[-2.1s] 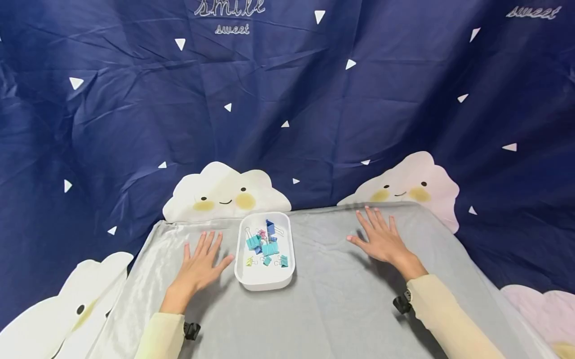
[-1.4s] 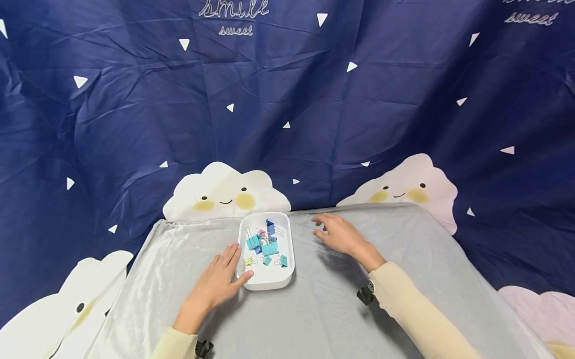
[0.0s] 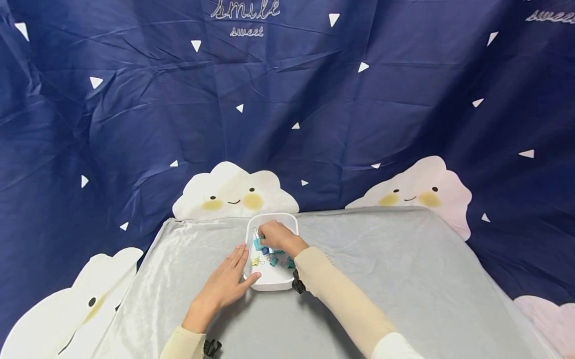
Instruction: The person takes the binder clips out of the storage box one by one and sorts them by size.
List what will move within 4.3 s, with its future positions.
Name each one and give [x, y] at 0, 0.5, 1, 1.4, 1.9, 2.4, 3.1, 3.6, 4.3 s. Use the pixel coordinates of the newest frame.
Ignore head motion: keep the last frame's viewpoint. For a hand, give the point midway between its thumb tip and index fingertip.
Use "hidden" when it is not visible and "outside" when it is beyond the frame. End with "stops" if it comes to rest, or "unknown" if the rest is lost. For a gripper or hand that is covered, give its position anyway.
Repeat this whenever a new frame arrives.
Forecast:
large teal binder clip: [259, 243] [263, 248] [265, 248] [267, 243] [274, 240] [280, 234] [295, 228] [310, 223] [319, 221]
right hand: [268, 240] [275, 244] [274, 242] [275, 235] [283, 231] [289, 227] [306, 221] [321, 216] [332, 216]

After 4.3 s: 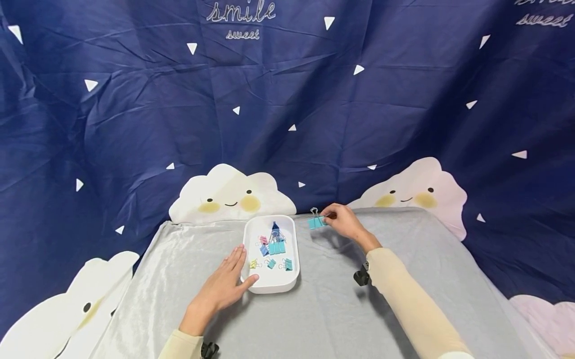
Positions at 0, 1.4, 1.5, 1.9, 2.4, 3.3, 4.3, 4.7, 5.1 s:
right hand: [329, 218] [334, 225] [334, 225] [335, 221] [324, 216] [294, 216] [280, 239] [285, 250] [282, 247]

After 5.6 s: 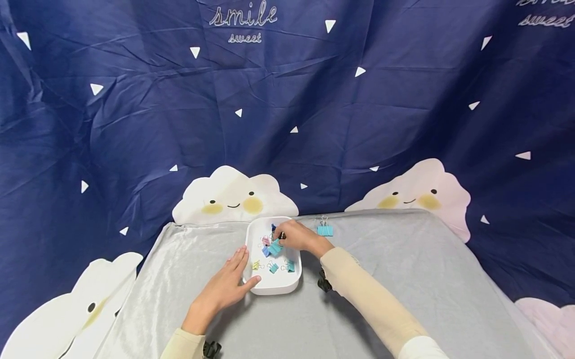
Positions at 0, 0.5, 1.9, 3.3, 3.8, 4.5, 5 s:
large teal binder clip: [276, 247] [275, 245] [298, 234] [340, 230] [346, 229] stops
right hand: [283, 241] [283, 238] [308, 228] [353, 226] stops

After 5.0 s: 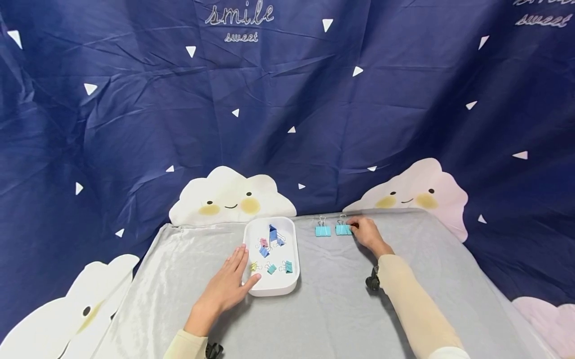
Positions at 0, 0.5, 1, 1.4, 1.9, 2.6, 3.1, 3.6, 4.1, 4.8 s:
right hand: [355, 225] [356, 225] [355, 224] [355, 219] [328, 212] [281, 215] [271, 228] [281, 238] [284, 239] [282, 230]

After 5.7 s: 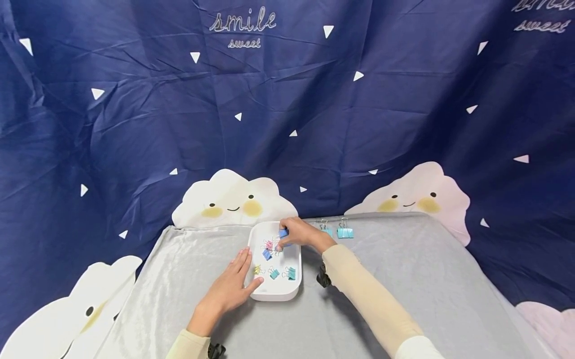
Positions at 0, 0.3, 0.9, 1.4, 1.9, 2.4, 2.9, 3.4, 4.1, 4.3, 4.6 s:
large blue binder clip: [283, 233] [285, 240] [289, 230] [311, 221] [331, 220] [352, 222] [364, 226] stops
right hand: [288, 241] [288, 233] [296, 222] [319, 216] [343, 214] [364, 216] [376, 220] [378, 226] stops

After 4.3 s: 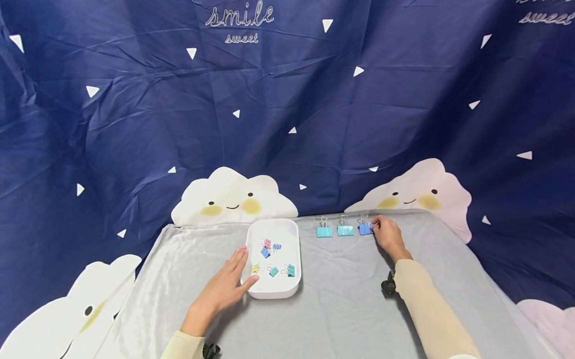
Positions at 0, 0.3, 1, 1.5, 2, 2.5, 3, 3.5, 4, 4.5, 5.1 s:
small teal binder clip: [291, 270] [291, 270] [291, 270] [291, 270] [291, 270] [291, 270] [289, 273] [287, 263] [284, 257] [283, 253] [294, 243]
right hand: [379, 224] [380, 225] [373, 218] [330, 215] [294, 240] [293, 266] [295, 271] [293, 264] [290, 260] [290, 250] [302, 241]

